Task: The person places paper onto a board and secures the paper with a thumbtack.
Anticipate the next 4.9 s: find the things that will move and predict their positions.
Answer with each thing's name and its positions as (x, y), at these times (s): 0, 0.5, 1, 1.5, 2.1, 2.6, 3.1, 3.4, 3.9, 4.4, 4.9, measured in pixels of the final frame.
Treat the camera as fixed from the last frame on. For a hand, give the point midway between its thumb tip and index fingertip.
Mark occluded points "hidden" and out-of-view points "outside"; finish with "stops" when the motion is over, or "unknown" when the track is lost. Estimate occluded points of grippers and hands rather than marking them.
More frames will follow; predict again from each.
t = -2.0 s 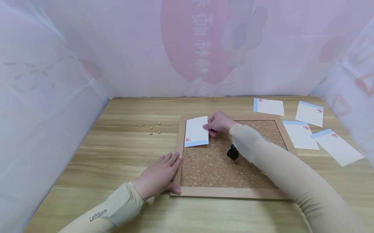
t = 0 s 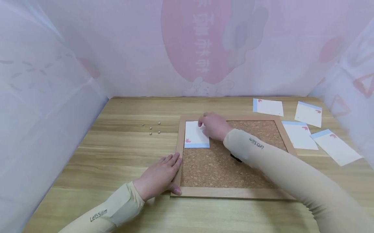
small metal thumbtack: (143, 125) (143, 125) (143, 125) (143, 125) (143, 125) (143, 124) (145, 124) (144, 124) (145, 124) (155, 129) (168, 140)
left hand: (177, 174) (176, 174) (177, 174) (176, 173) (148, 133) (137, 124) (141, 126) (140, 124) (140, 125) (150, 131) (162, 140)
right hand: (197, 129) (195, 135) stops

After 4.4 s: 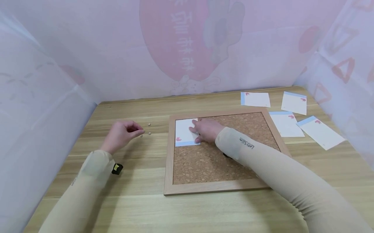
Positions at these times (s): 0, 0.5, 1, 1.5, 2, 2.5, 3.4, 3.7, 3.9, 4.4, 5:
small metal thumbtack: (144, 131) (157, 141) (173, 149) (190, 162) hidden hidden hidden (186, 133) (185, 125) stops
left hand: (139, 133) (152, 141) (167, 151) (183, 163) (197, 177) (202, 186) (187, 156) (180, 135) (179, 127) (182, 122) (183, 123)

